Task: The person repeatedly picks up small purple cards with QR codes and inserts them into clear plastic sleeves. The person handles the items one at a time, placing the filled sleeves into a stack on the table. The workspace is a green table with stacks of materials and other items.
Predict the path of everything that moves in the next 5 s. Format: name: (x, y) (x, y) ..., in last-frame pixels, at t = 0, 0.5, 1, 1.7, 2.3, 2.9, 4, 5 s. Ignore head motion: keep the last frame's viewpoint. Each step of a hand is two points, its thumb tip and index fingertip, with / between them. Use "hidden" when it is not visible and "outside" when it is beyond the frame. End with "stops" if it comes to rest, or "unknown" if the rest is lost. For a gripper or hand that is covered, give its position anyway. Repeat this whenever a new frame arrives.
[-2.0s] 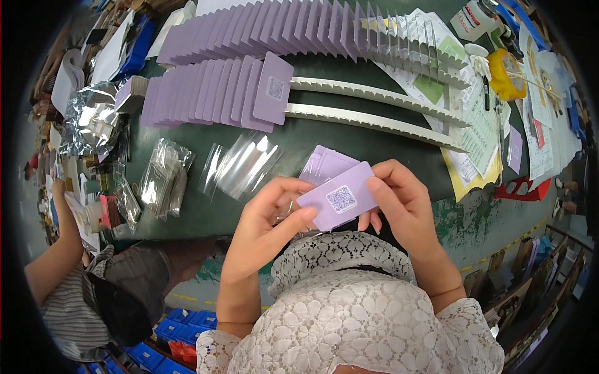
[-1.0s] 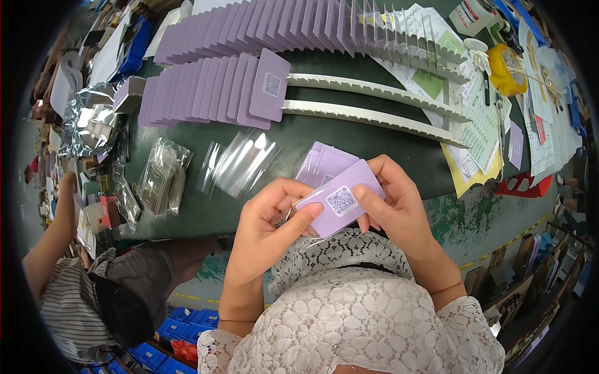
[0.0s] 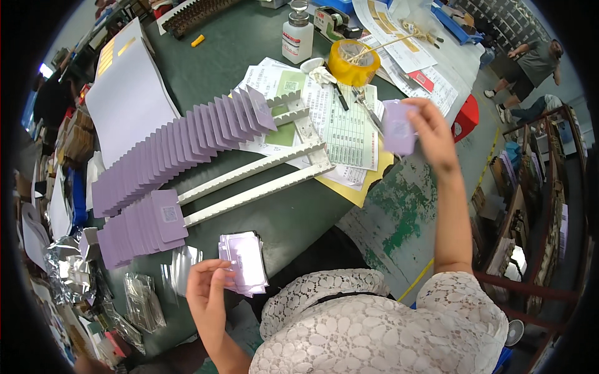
purple QR code card: (399, 128) (381, 113) (366, 135) stops
purple QR code card: (168, 215) (168, 215) (169, 214) (222, 254) (242, 227) (239, 253) (238, 264) (238, 264)
purple QR code card: hidden hidden hidden (161, 226) (161, 226) (161, 226) (168, 242) (217, 244)
clear plastic sleeve: (227, 266) (169, 284) (185, 273) (208, 279) (220, 273) (242, 276) (240, 267) (240, 267)
bunch of clear plastic sleeves: (183, 268) (183, 268) (183, 268) (183, 268) (183, 268) (183, 268) (180, 280) (197, 279)
left hand: (221, 270)/(220, 262) (171, 284)/(164, 279) (189, 278)/(164, 267) (199, 278)/(203, 271) (204, 271)/(215, 269) (226, 276)/(233, 271) (183, 289)/(178, 278) (219, 278)/(216, 273)
right hand: (411, 113)/(404, 103) (362, 104)/(356, 89) (183, 234)/(143, 200) (241, 285)/(209, 261) (254, 233)/(253, 230) (247, 255)/(226, 234) (185, 226)/(173, 227) (247, 241)/(237, 231)

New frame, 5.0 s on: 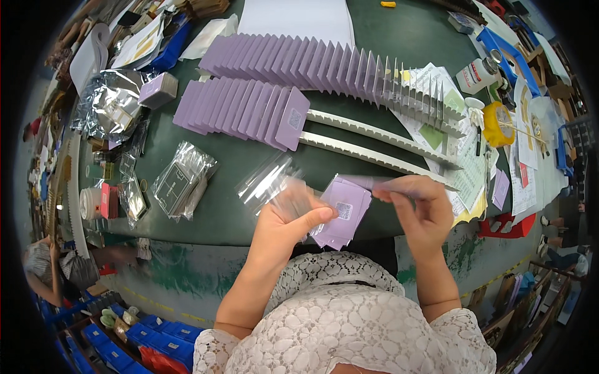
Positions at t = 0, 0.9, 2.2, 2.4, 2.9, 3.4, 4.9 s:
purple QR code card: (376, 185) (363, 184) (338, 221) (338, 221) (338, 221) hidden hidden
purple QR code card: (294, 119) (294, 119) (321, 189) (340, 187) (372, 169) (355, 194) (334, 233)
purple QR code card: hidden hidden (282, 120) (282, 120) (282, 120) (282, 120) (350, 191)
bunch of clear plastic sleeves: (292, 199) (303, 199) (273, 195) (290, 193) (291, 202) (300, 202) (276, 186)
left hand: (327, 213)/(321, 206) (335, 217)/(328, 203) (298, 206)/(305, 193) (320, 207)/(320, 195) (320, 212)/(320, 210) (331, 215)/(332, 210) (307, 199)/(308, 198)
right hand: (391, 199)/(399, 187) (377, 203)/(380, 188) (325, 231)/(326, 170) (353, 218)/(361, 162) (385, 181)/(381, 175) (371, 206)/(367, 193) (378, 151)/(372, 151)

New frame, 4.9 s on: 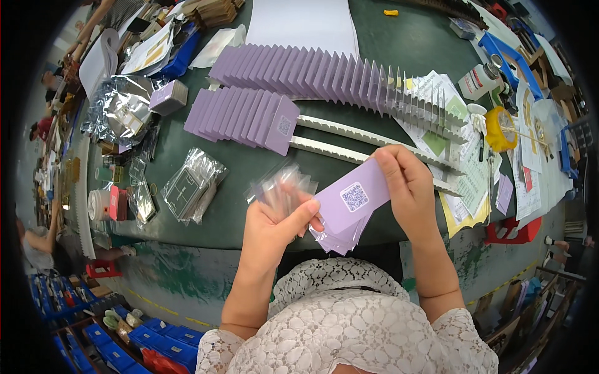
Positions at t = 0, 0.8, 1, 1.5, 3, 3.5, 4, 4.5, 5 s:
purple QR code card: (354, 196) (345, 179) (346, 194) (366, 198) (341, 219) (341, 219) (341, 219) (341, 219) hidden
purple QR code card: (283, 125) (283, 125) (283, 125) (283, 125) (283, 125) (292, 155) (346, 216) (391, 241) (366, 207)
bunch of clear plastic sleeves: (284, 191) (275, 186) (289, 199) (276, 193) (263, 181) (248, 196) (281, 216) (294, 247) (304, 211)
left hand: (313, 204)/(314, 204) (305, 193)/(306, 192) (314, 211)/(310, 205) (300, 204)/(309, 198) (287, 186)/(285, 176) (266, 197)/(276, 191) (314, 237)/(321, 226) (330, 265)/(336, 257) (332, 228)/(337, 228)
right hand: (381, 158)/(375, 158) (336, 232)/(338, 195) (386, 201)/(388, 165) (391, 202)/(391, 197) (358, 207)/(356, 171) (295, 189)/(288, 126) (372, 230)/(360, 221) (398, 251)/(401, 243) (381, 219)/(378, 204)

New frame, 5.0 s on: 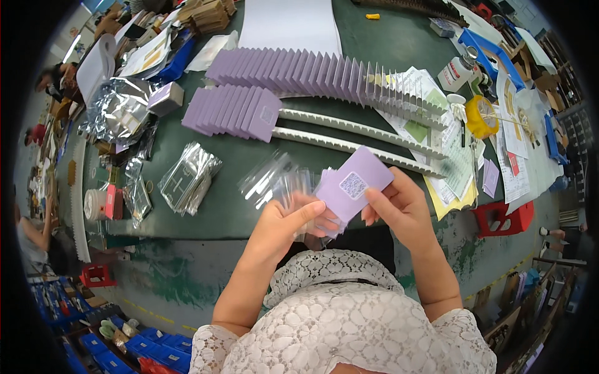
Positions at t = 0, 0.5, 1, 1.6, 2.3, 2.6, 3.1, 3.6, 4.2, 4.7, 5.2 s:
purple QR code card: (353, 185) (334, 209) (334, 200) (334, 200) (334, 200) (334, 200) hidden hidden hidden hidden hidden
purple QR code card: (265, 115) (265, 115) (264, 116) (313, 161) (359, 143) (336, 160) (314, 195) (328, 196) stops
purple QR code card: hidden hidden hidden (258, 111) (258, 111) (258, 111) (258, 111) (258, 111) (299, 153) (319, 156) (343, 137)
bunch of clear plastic sleeves: (295, 193) (293, 176) (253, 187) (273, 174) (296, 181) (288, 179) (286, 174) (259, 176) (264, 174) (279, 171) (287, 184)
left hand: (322, 207)/(327, 209) (317, 186)/(314, 180) (263, 184)/(278, 180) (290, 178)/(298, 174) (323, 191)/(319, 187) (313, 185)/(316, 187) (313, 185)/(309, 175) (274, 170)/(281, 165) (286, 179)/(286, 173) (300, 179)/(302, 174) (306, 190)/(311, 193)
right hand: (368, 194)/(364, 181) (350, 207)/(345, 177) (269, 137)/(259, 95) (335, 183)/(325, 151) (370, 154)/(364, 145) (348, 170)/(347, 168) (330, 198)/(319, 166) (287, 149)/(282, 97) (316, 187)/(309, 136) (341, 176)/(333, 150) (357, 148)/(354, 143)

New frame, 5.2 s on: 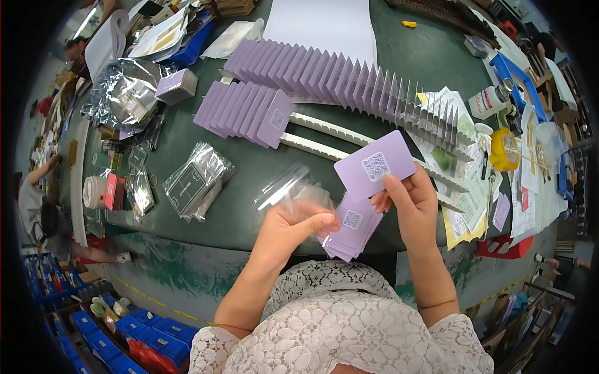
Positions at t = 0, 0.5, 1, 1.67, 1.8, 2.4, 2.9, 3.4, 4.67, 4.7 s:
purple QR code card: (375, 166) (355, 193) (348, 224) (348, 224) (348, 224) (348, 224) hidden hidden hidden hidden
purple QR code card: (276, 119) (276, 119) (276, 119) (318, 175) (328, 179) (376, 170) (355, 197) (357, 225) (355, 217) (355, 217)
purple QR code card: hidden hidden hidden (267, 118) (267, 118) (267, 118) (267, 118) (267, 118) (358, 180) (365, 173)
bunch of clear plastic sleeves: (307, 205) (311, 201) (276, 187) (276, 189) (281, 192) (306, 204) (308, 204) (295, 193) (294, 201) (291, 202)
left hand: (327, 216)/(331, 217) (337, 215)/(332, 208) (300, 195)/(293, 180) (295, 195)/(301, 187) (305, 199)/(309, 189) (324, 212)/(328, 211) (333, 216)/(333, 214) (319, 197)/(321, 196) (310, 202)/(322, 200) (310, 200)/(323, 200)
right hand: (389, 180)/(385, 173) (374, 205)/(372, 170) (354, 196)/(358, 152) (329, 210)/(327, 161) (348, 207)/(344, 171) (384, 189)/(378, 175) (371, 203)/(367, 178) (372, 225)/(371, 191) (370, 196)/(368, 178) (376, 193)/(374, 177)

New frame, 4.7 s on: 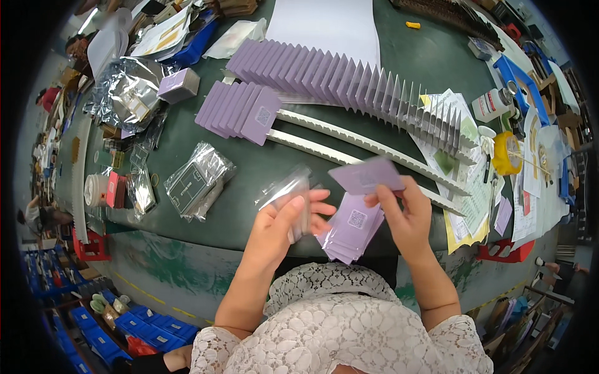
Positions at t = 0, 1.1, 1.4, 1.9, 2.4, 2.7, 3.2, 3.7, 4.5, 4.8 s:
purple QR code card: (367, 176) (331, 232) (348, 227) (348, 227) (348, 227) (348, 227) (348, 227) hidden hidden hidden
purple QR code card: (262, 115) (262, 115) (262, 115) (251, 117) (320, 181) (331, 182) (353, 176) (329, 228) (347, 226) (347, 226)
purple QR code card: hidden hidden hidden hidden (253, 114) (253, 114) (253, 114) (253, 114) (245, 113) (302, 182)
bunch of clear plastic sleeves: (292, 204) (310, 201) (283, 189) (244, 202) (276, 198) (284, 198) (300, 212) (301, 202) (244, 203) (264, 197)
left hand: (311, 202)/(324, 202) (334, 214)/(332, 212) (304, 191)/(304, 186) (253, 195)/(266, 189) (302, 205)/(303, 195) (309, 205)/(313, 195) (327, 225)/(330, 222) (334, 217)/(332, 210) (250, 196)/(265, 189) (277, 199)/(287, 193)
right hand: (377, 196)/(375, 180) (352, 236)/(346, 198) (371, 225)/(370, 192) (253, 148)/(255, 93) (341, 212)/(337, 167) (356, 206)/(348, 183) (372, 189)/(368, 182) (349, 230)/(338, 200) (248, 142)/(252, 88) (310, 219)/(311, 167)

